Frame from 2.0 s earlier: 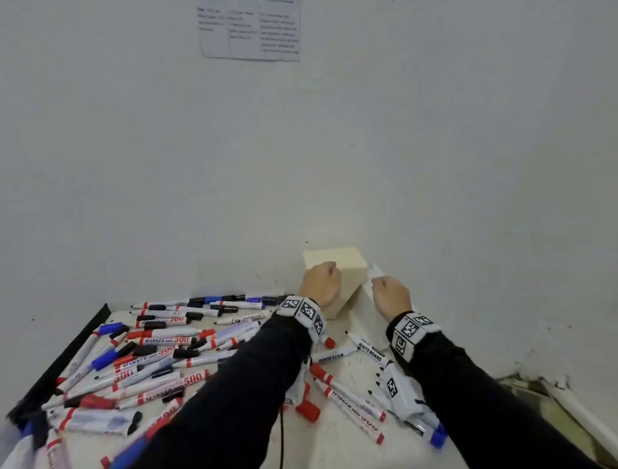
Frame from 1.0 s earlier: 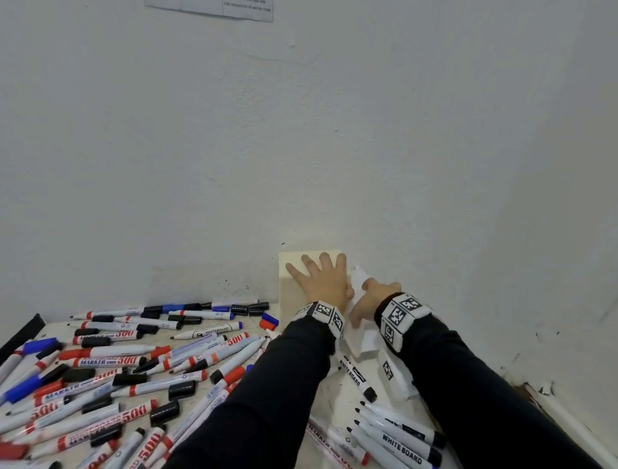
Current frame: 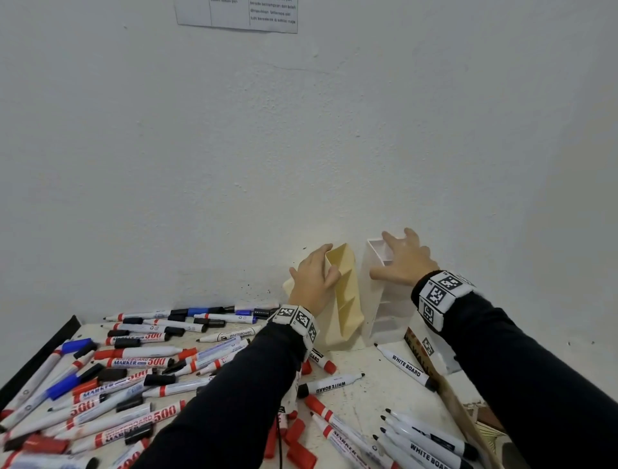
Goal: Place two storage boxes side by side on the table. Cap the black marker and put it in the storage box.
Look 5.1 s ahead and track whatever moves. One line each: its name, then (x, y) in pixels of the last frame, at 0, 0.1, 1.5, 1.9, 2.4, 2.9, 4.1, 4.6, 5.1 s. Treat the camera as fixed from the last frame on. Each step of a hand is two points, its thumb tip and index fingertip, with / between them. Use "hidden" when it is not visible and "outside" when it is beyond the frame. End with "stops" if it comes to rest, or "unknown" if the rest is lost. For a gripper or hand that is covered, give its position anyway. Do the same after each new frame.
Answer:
cream storage box: (336, 295) (336, 296) (333, 304) (333, 306) stops
white storage box: (386, 292) (387, 291) (376, 271) (375, 272) (373, 283) stops
black WHITE BOARD marker: (406, 366) (406, 366) (406, 366) (406, 366) (384, 363) (358, 354) (266, 383) (187, 432) (171, 441)
black marker cap: hidden hidden hidden hidden hidden hidden (275, 310) (248, 342) (234, 351)
left hand: (330, 264)/(330, 244) (328, 262)/(327, 245) (316, 297)/(316, 296) (316, 300)/(308, 289) (256, 310)/(255, 312) (262, 317)/(267, 313) (267, 305)/(273, 303) (241, 333)/(247, 335) (228, 341)/(232, 339)
right hand: (370, 273)/(385, 233) (372, 272)/(394, 238) (360, 271)/(406, 254) (357, 271)/(410, 251) (390, 336)/(399, 332) (364, 341)/(384, 337) (304, 330)/(314, 329) (253, 356)/(261, 351) (231, 364)/(241, 343)

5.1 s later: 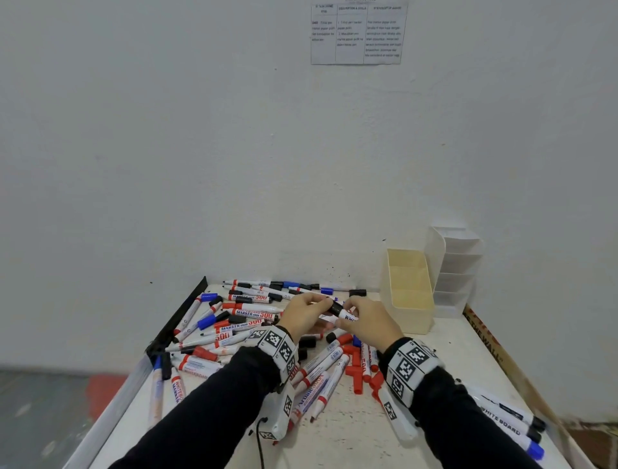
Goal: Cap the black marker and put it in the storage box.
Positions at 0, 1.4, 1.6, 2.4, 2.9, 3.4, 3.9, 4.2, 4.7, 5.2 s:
black WHITE BOARD marker: (349, 316) (346, 318) (348, 319) (357, 320) (359, 320) (399, 277) (473, 239) (479, 246) (467, 250) (460, 251)
black marker cap: (335, 308) (365, 312) (367, 314) (375, 314) (377, 313) (421, 266) (494, 236) (499, 241) (485, 248) (481, 248)
left hand: (332, 300)/(332, 300) (355, 315)/(351, 306) (359, 314)/(353, 325) (368, 316)/(362, 327) (372, 312)/(364, 305) (368, 339)/(354, 319) (346, 360)/(336, 343) (356, 353)/(347, 328) (332, 343)/(336, 331) (332, 349)/(329, 335)
right hand: (334, 317)/(338, 304) (369, 293)/(361, 306) (369, 294)/(361, 307) (378, 292)/(375, 310) (380, 294)/(374, 308) (425, 251)/(427, 250) (500, 242)/(496, 225) (509, 245)/(500, 230) (494, 253)/(483, 247) (462, 261)/(457, 252)

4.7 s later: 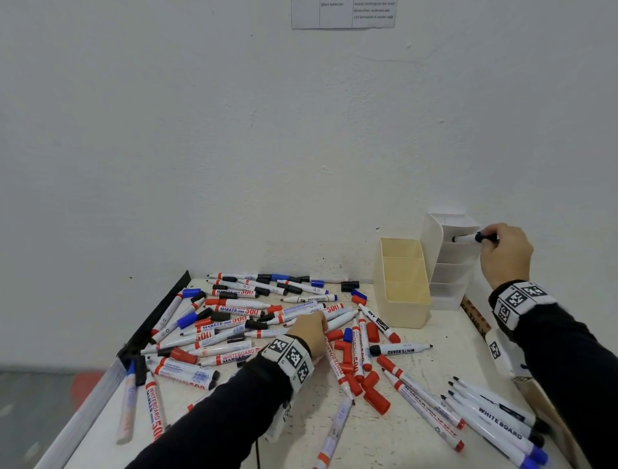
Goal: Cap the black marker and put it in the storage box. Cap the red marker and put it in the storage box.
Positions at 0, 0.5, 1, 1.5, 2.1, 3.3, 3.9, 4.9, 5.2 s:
red marker: hidden hidden hidden hidden hidden (326, 335) (333, 331) (370, 285) (416, 252)
red marker cap: hidden hidden hidden hidden hidden (354, 315) (359, 318) (394, 269) (440, 233)
red-capped marker with bluish label: (334, 432) (334, 432) (335, 444) (314, 345) hidden hidden hidden hidden hidden
left hand: (321, 341)/(326, 328) (321, 347)/(319, 332) (313, 329)/(309, 327) (279, 315)/(276, 316) (313, 346)/(313, 356) (307, 346)/(311, 344) (334, 340)/(328, 330) (346, 304)/(336, 302) (331, 336)/(325, 328)
right hand: (496, 242)/(484, 235) (461, 251)/(456, 242) (341, 438)/(320, 427) (326, 342)/(326, 337) (343, 390)/(352, 372) (360, 313)/(355, 302) (356, 293)/(352, 323) (395, 253)/(390, 270) (436, 229)/(433, 231)

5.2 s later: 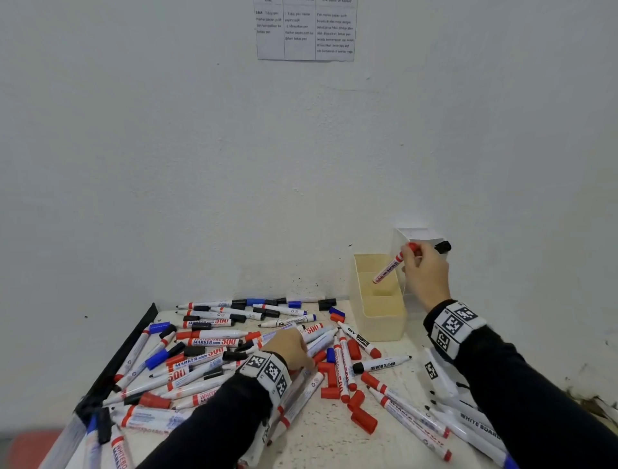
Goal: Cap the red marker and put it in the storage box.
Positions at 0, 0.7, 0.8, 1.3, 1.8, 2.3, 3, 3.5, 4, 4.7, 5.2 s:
red marker: (390, 268) (397, 286) (397, 287) (396, 289) stops
red marker cap: (410, 249) (407, 273) (407, 275) (402, 280) (399, 281) stops
uncapped red marker: hidden hidden hidden hidden (299, 295) (274, 306) (247, 340) hidden hidden hidden hidden
left hand: (314, 359)/(307, 350) (306, 357)/(300, 350) (305, 353)/(300, 349) (306, 329)/(300, 318) (295, 286)/(288, 276) (283, 299)/(285, 300) (247, 331)/(252, 353) (241, 356)/(243, 378) (189, 360)/(194, 369) (120, 383)/(125, 380) (136, 379)/(144, 373)
right hand: (406, 244)/(403, 246) (404, 276)/(405, 268) (404, 278)/(403, 271) (402, 284)/(399, 273) (389, 281)/(384, 277) (346, 411)/(348, 391) (344, 378)/(338, 373) (333, 351)/(330, 353) (316, 341)/(311, 343) (154, 411)/(129, 400) (167, 370)/(152, 363)

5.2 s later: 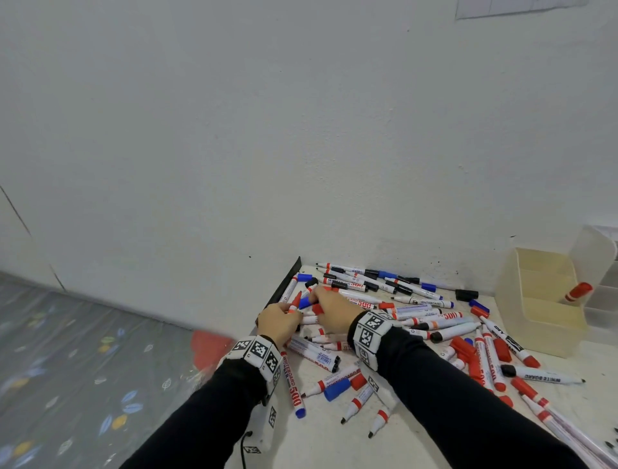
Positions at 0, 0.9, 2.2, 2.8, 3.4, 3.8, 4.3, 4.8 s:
red marker: (301, 312) (356, 318) (395, 318) (413, 315) (563, 267) (563, 291) (569, 296) (575, 301)
red marker cap: (316, 309) (376, 306) (418, 308) (432, 303) (590, 246) (582, 276) (585, 284) (588, 291)
left hand: (297, 312)/(301, 310) (360, 326)/(357, 309) (401, 317)/(396, 306) (420, 316)/(425, 323) (391, 372)/(379, 363) (390, 362)/(378, 356) (398, 366)/(382, 357) (365, 312)/(351, 294)
right hand: (320, 312)/(309, 303) (379, 292)/(379, 298) (418, 287)/(422, 313) (431, 280)/(440, 306) (590, 245)/(583, 244) (581, 277)/(579, 269) (571, 290)/(566, 283) (426, 343)/(418, 338)

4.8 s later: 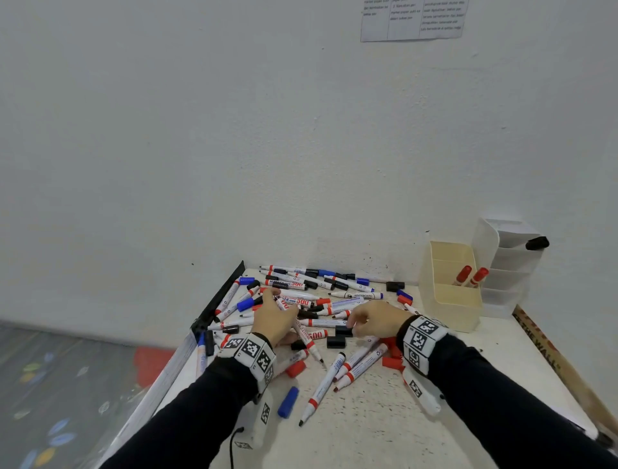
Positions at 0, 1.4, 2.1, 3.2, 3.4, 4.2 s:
black marker with red label: hidden (265, 300) (277, 298) (327, 308) (332, 310) (343, 312)
small black marker cap: hidden hidden (344, 268) (352, 297) (359, 300) (365, 298)
left hand: (296, 307)/(284, 292) (255, 304)/(256, 317) (264, 300)/(267, 307) (325, 315)/(323, 312) (328, 314)/(326, 300) (339, 308)/(343, 330)
right hand: (351, 331)/(346, 327) (343, 297)/(336, 278) (340, 265)/(340, 265) (350, 281)/(354, 302) (359, 281)/(365, 307) (364, 276)/(368, 302)

